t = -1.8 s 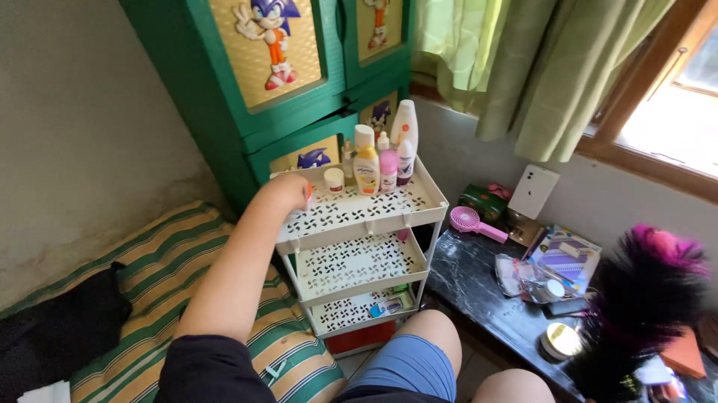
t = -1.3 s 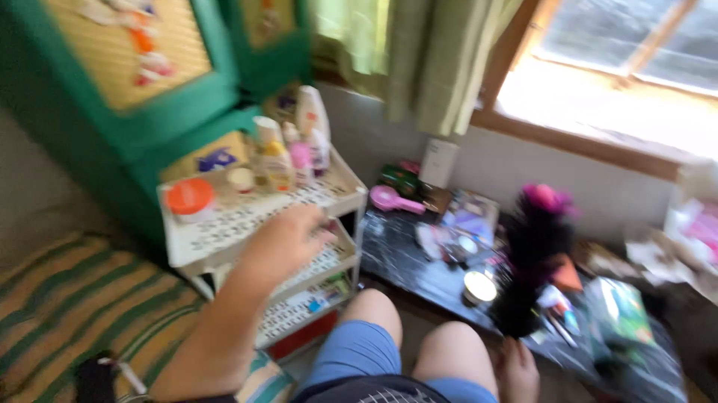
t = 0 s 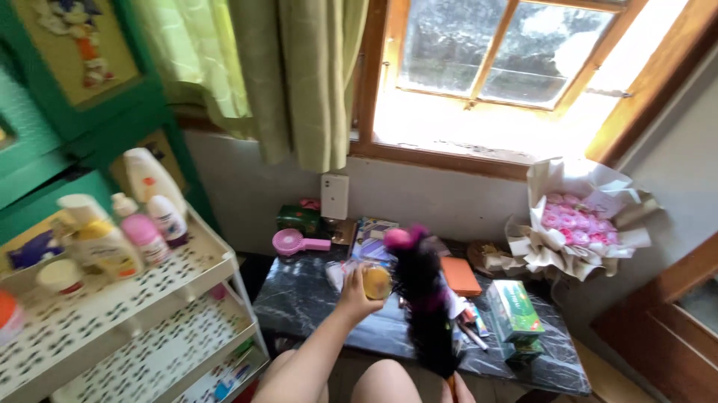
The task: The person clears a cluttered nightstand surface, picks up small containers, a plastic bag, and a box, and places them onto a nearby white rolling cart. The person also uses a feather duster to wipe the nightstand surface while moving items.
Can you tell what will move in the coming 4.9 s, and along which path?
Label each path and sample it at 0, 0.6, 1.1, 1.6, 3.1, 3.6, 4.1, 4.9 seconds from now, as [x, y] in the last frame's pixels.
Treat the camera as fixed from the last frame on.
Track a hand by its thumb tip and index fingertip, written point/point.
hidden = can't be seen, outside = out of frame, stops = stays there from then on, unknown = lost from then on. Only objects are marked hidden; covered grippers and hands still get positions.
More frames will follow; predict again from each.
black and pink feather duster: [423, 300] [408, 293] [381, 290] [378, 298] hidden hidden hidden [473, 302]
gold-lidded jar: [376, 282] [323, 280] [312, 285] [313, 284] outside [3, 272] outside hidden
left hand: [383, 301]/[361, 266] [339, 294]/[306, 258] [309, 288]/[303, 263] [293, 270]/[329, 266] [33, 281]/outside [42, 284]/outside [53, 305]/outside [394, 307]/[374, 285]
right hand: [440, 378]/[450, 366] [437, 368]/[443, 352] [421, 373]/[427, 355] [413, 374]/[420, 352] unknown

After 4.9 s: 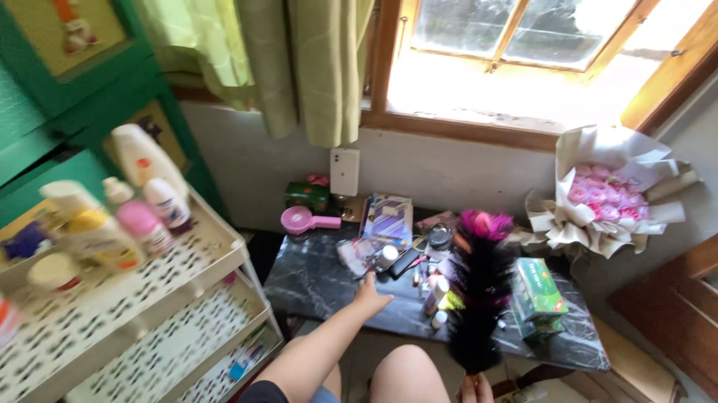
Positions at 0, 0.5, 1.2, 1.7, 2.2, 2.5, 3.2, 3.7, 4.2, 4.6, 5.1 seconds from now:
black and pink feather duster: [480, 291] [473, 286] [463, 279] [421, 292] [439, 288] [442, 287] hidden hidden [462, 278] [460, 283] [469, 289]
small round white jar: [388, 255] [370, 250] [342, 242] [346, 279] [347, 285] stops
clear square cosmetic jar: hidden hidden [375, 257] [375, 257] [375, 257] [371, 254] [363, 248] [367, 236] [339, 294] [325, 343] [339, 391]
left hand: [395, 298]/[374, 274] [385, 256]/[391, 245] [357, 246]/[361, 248] [348, 285]/[348, 270] [357, 297]/[343, 274] [377, 268]/[369, 246] [367, 257]/[353, 241] [344, 236]/[371, 237] [309, 292]/[351, 271] [284, 335]/[345, 301] [295, 363]/[370, 346]

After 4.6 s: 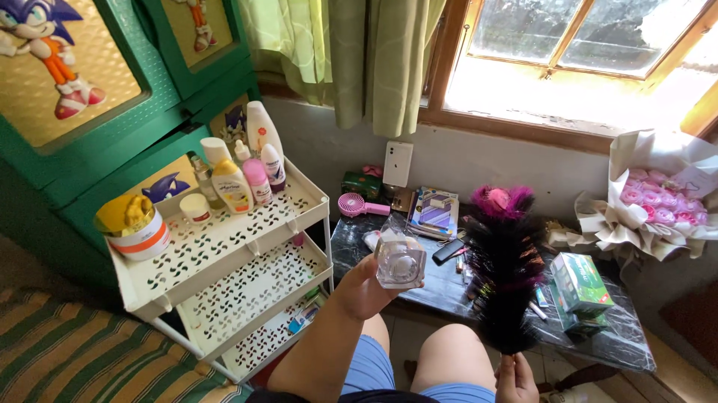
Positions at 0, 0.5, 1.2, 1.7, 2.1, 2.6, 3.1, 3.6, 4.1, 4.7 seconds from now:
black and pink feather duster: [503, 269] [512, 271] [513, 272] [510, 273] [510, 273] [507, 272] [449, 284] [445, 282] [493, 273] [504, 276]
clear square cosmetic jar: [401, 264] [414, 291] [416, 297] [419, 300] [420, 302] [430, 294] [408, 269] [411, 269] [415, 281] [407, 273]
left hand: [366, 259]/[411, 246] [377, 275]/[433, 276] [382, 281]/[431, 276] [383, 286]/[436, 287] [386, 287]/[439, 288] [431, 328]/[423, 257] [423, 288]/[402, 238] [429, 293]/[399, 237] [416, 306]/[390, 248] [378, 277]/[393, 249]
right hand: [506, 356]/[506, 345] [514, 364]/[508, 359] [514, 365]/[507, 360] [513, 364]/[506, 358] [512, 363]/[505, 362] [508, 365]/[505, 358] [491, 370]/[492, 359] [483, 368]/[487, 353] [507, 366]/[501, 362] [512, 371]/[507, 360]

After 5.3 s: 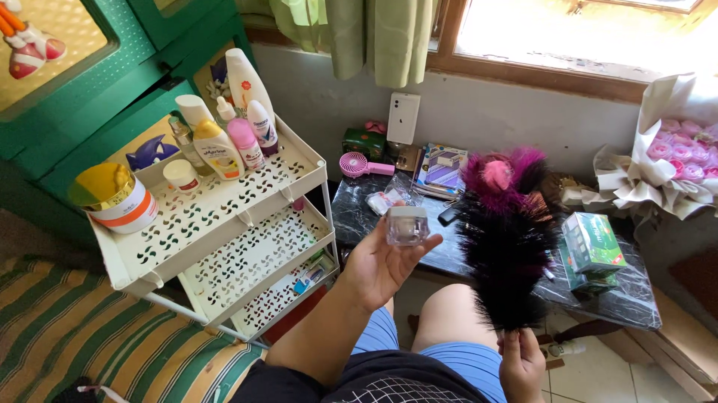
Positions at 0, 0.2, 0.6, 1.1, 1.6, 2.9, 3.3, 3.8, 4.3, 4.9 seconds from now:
clear square cosmetic jar: [406, 225] [398, 222] [407, 227] [411, 230] [413, 232] [401, 252] [400, 252] [410, 250] [402, 244] [404, 242]
left hand: [380, 216]/[406, 205] [372, 216]/[409, 214] [373, 218]/[417, 223] [377, 217]/[420, 224] [378, 219]/[418, 227] [377, 230]/[416, 225] [378, 229]/[416, 226] [392, 245]/[412, 218] [376, 222]/[412, 224] [379, 221]/[414, 224]

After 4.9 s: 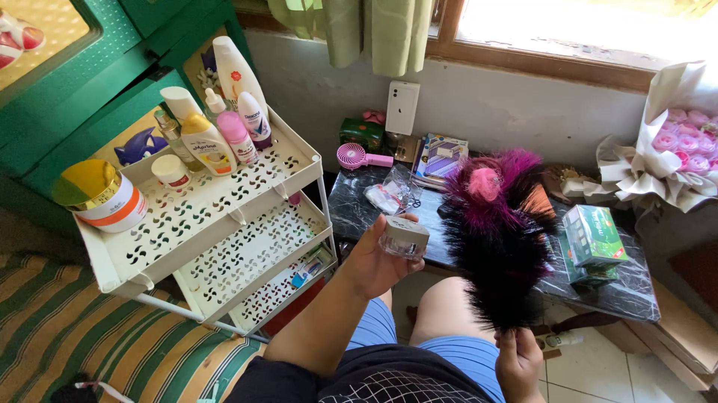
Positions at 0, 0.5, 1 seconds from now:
black and pink feather duster: [498, 240] [469, 229] [473, 221]
clear square cosmetic jar: [404, 237] [398, 235] [395, 222]
left hand: [378, 215]/[414, 218] [382, 220]/[407, 200] [380, 209]/[400, 203]
right hand: [509, 330]/[502, 324] [498, 315]/[506, 304] [496, 307]/[504, 297]

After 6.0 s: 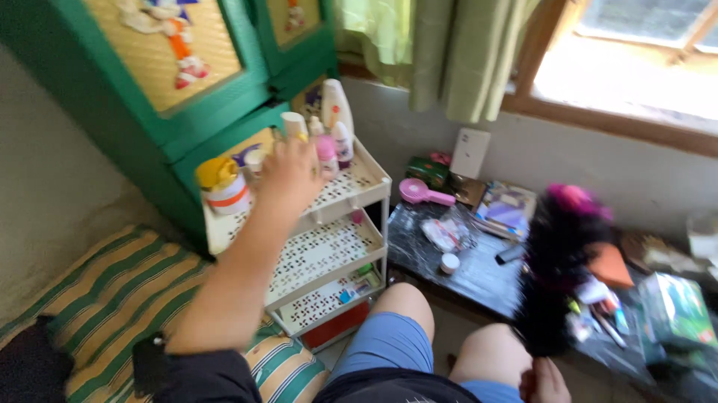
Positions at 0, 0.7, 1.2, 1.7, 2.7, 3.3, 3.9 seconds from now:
black and pink feather duster: [558, 269] hidden hidden [507, 287] [564, 282] [506, 282] [524, 283]
small round white jar: [449, 263] [454, 270] [463, 266] [465, 261] [468, 249] [462, 247] [464, 238]
left hand: [329, 181]/[315, 147] [459, 283]/[453, 261] [472, 279]/[457, 258] [481, 257]/[489, 248] [457, 236]/[477, 231] [479, 260]/[459, 212] [453, 228]/[471, 227]

